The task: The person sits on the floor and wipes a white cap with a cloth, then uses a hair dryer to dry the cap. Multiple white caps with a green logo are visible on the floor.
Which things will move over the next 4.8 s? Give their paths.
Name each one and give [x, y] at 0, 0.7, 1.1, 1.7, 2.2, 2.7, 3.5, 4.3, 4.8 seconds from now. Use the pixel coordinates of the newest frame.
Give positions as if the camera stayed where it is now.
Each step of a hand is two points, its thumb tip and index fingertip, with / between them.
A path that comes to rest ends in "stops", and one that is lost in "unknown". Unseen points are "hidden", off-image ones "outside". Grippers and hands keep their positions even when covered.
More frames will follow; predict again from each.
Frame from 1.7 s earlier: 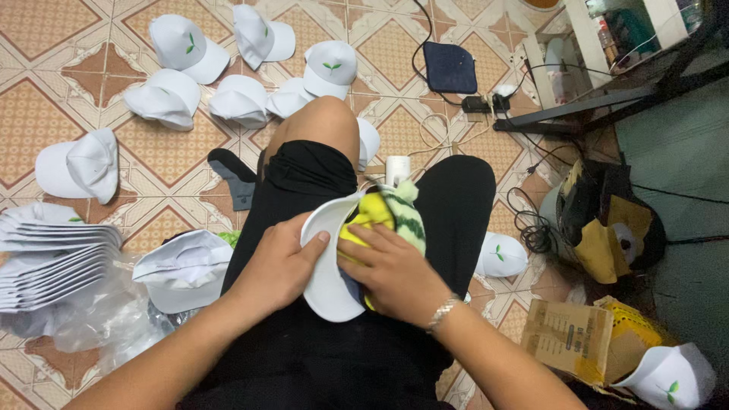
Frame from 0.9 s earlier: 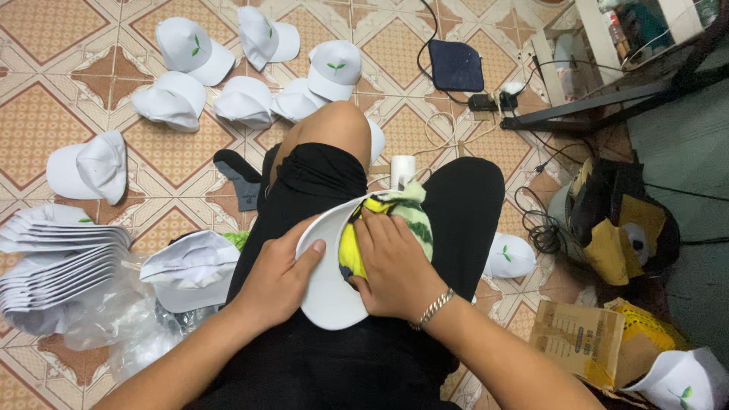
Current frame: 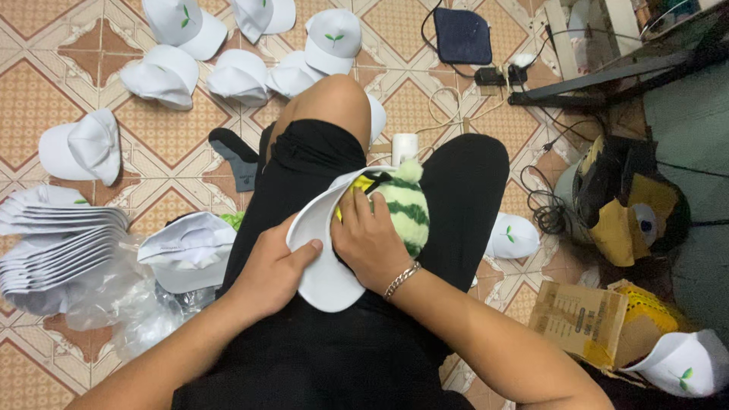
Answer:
white cap with green sprout logo: [330, 239] [326, 77] [273, 75] [293, 90] [317, 228] [322, 295] [327, 260] [331, 255] [324, 259]
green and yellow watermelon-striped plush: [393, 214] [412, 35] [334, 41] [334, 70] [370, 208] [408, 220] [405, 241] [409, 222] [403, 219]
brown patterned cloth: hidden [303, 180] [319, 213] [345, 227] [522, 215] [345, 250] [366, 265] [368, 268] [362, 272]
left hand: [318, 243]/[324, 226] [281, 28]/[270, 8] [247, 74]/[245, 45] [280, 88]/[279, 62] [300, 219]/[308, 199] [312, 257]/[323, 241] [322, 242]/[338, 203] [324, 247]/[343, 207] [346, 214]/[336, 208]
right hand: [348, 235]/[344, 209] [493, 87]/[508, 58] [322, 211]/[319, 201] [367, 245]/[364, 215] [551, 262]/[496, 227] [351, 297]/[358, 236] [364, 280]/[386, 215] [342, 282]/[338, 264] [357, 255]/[348, 223]

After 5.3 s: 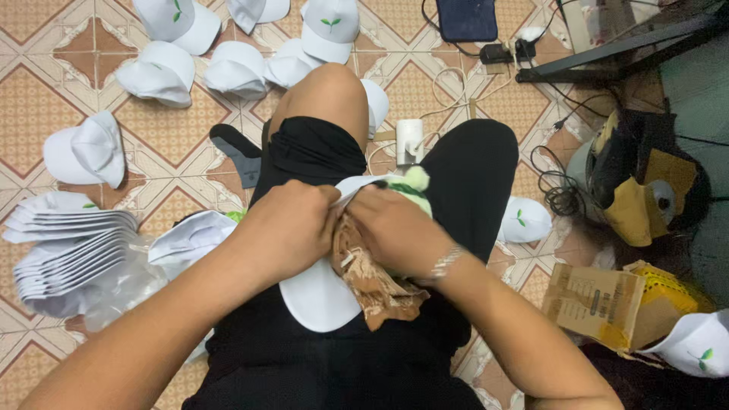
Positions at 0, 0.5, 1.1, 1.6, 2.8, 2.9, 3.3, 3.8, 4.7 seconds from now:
white cap with green sprout logo: [325, 268] [327, 240] [330, 236] [326, 239] [397, 258] [392, 268] [380, 269] [388, 253] [391, 194]
green and yellow watermelon-striped plush: [410, 194] [405, 216] [403, 221] [403, 224] hidden hidden hidden hidden [411, 276]
brown patterned cloth: [370, 271] [361, 222] [364, 238] [356, 230] hidden hidden hidden hidden [381, 206]
left hand: [338, 213]/[329, 214] [326, 277]/[319, 298] [327, 265]/[317, 288] [320, 284]/[317, 293] [335, 334]/[324, 326] [340, 342]/[331, 329] [354, 254]/[348, 178] [361, 240]/[344, 186] [402, 271]/[410, 238]
right hand: [356, 227]/[347, 214] [352, 281]/[339, 266] [394, 311]/[395, 269] [362, 296]/[343, 270] [416, 267]/[443, 240] [467, 294]/[539, 280] [391, 274]/[458, 218] [400, 261]/[469, 213] [423, 217]/[439, 192]

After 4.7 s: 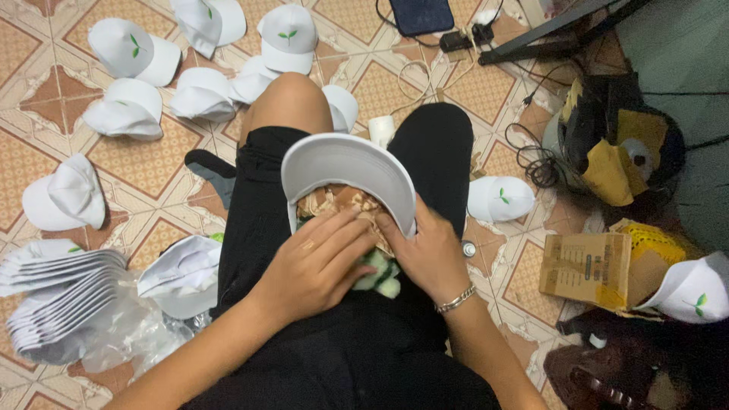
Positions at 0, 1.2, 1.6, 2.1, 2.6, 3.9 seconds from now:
white cap with green sprout logo: [347, 194] [352, 205] [295, 52] outside [279, 13] [382, 34]
white handheld dryer/steamer: [380, 130] [380, 130] [372, 128] [364, 127] [380, 179] [490, 34]
left hand: [368, 268]/[368, 234] [365, 307]/[383, 249] [240, 92]/[278, 49] [246, 40]/[249, 35] [264, 70]/[276, 41] [342, 17]/[367, 22]
right hand: [383, 212]/[397, 185] [401, 195]/[394, 181] [314, 109]/[296, 91] [362, 143]/[366, 142] [379, 182]/[391, 180] [468, 55]/[454, 42]

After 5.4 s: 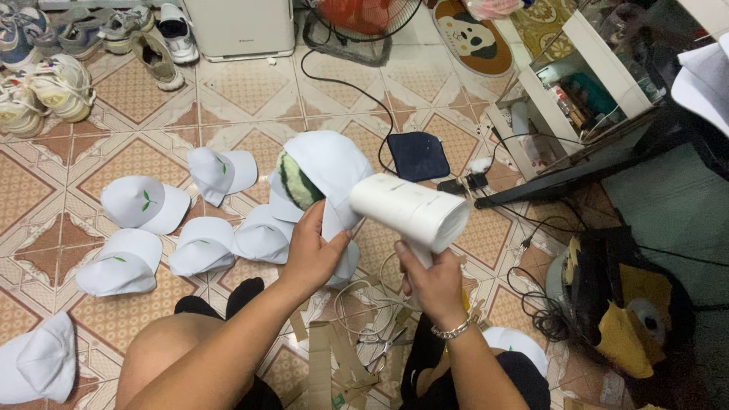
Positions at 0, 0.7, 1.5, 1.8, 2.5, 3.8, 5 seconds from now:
white cap with green sprout logo: [330, 180] [325, 187] [328, 186] [327, 188] [326, 186] [323, 189] [319, 196]
green and yellow watermelon-striped plush: [296, 180] [291, 190] [295, 190] [295, 192] [293, 191] [288, 191] [288, 196]
white handheld dryer/steamer: [411, 214] [406, 219] [402, 219] [392, 228] [395, 230] [405, 219] [393, 229]
left hand: [346, 233]/[342, 201] [342, 239]/[341, 212] [343, 240]/[341, 216] [343, 242]/[344, 221] [343, 241]/[343, 218] [340, 246]/[337, 216] [335, 249]/[336, 224]
right hand: [397, 250]/[400, 247] [395, 254]/[399, 254] [392, 255]/[396, 255] [386, 265]/[391, 264] [388, 263]/[391, 263] [392, 255]/[395, 256] [383, 266]/[389, 266]

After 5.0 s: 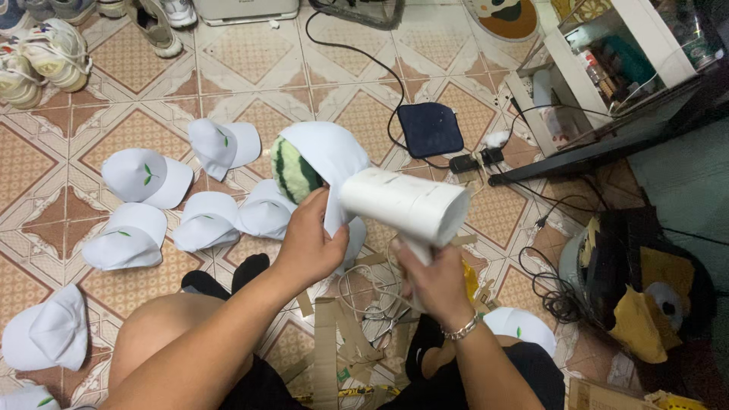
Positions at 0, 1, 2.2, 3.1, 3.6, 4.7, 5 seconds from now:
white cap with green sprout logo: [328, 171] [324, 168] [351, 191] [341, 170] [341, 171] [345, 165] [344, 165]
green and yellow watermelon-striped plush: [295, 171] [287, 170] hidden [300, 161] [299, 161] [304, 155] [304, 156]
white handheld dryer/steamer: [406, 208] [409, 203] [496, 192] [416, 210] [416, 212] [443, 201] [414, 216]
left hand: [345, 228]/[346, 202] [339, 230]/[338, 195] [342, 213]/[340, 180] [357, 216]/[351, 185] [358, 217]/[351, 183] stops
right hand: [395, 247]/[400, 247] [396, 238]/[397, 241] [477, 217]/[459, 215] [404, 251]/[405, 247] [404, 254]/[404, 250] [427, 238]/[427, 233] [406, 258]/[406, 251]

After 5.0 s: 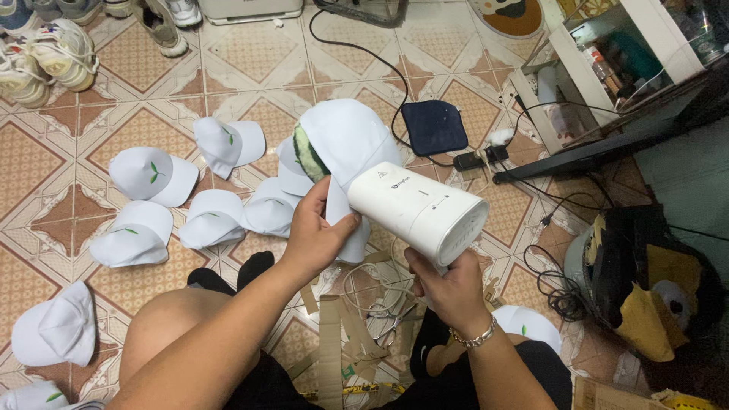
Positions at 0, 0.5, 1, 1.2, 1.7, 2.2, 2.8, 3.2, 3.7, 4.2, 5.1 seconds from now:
white cap with green sprout logo: [347, 163] [352, 154] [359, 162] [361, 162] [366, 167] [365, 169] [356, 166] [367, 172] [350, 165] [354, 169] [353, 175]
green and yellow watermelon-striped plush: [308, 154] [310, 147] [319, 151] [322, 151] [325, 152] [324, 154] [316, 150] [327, 155] [310, 150] [315, 155] [316, 161]
white handheld dryer/steamer: [418, 213] [446, 202] [464, 195] [461, 199] [469, 191] [467, 189] [452, 196] [470, 190] [448, 198] [441, 203] [443, 196]
left hand: [358, 219]/[355, 182] [359, 221]/[356, 181] [362, 228]/[361, 190] [361, 228]/[361, 193] [360, 232]/[363, 196] [359, 234]/[361, 195] [355, 229]/[358, 194] [355, 236]/[363, 198] [350, 227]/[354, 189] [353, 230]/[356, 194] [355, 232]/[361, 200]
right hand: [410, 254]/[410, 247] [434, 241]/[432, 238] [452, 228]/[449, 229] [449, 233]/[444, 235] [460, 224]/[455, 220] [461, 221]/[455, 216] [450, 230]/[445, 223] [462, 221]/[454, 213] [445, 231]/[441, 225] [433, 240]/[429, 239] [435, 230]/[432, 231]

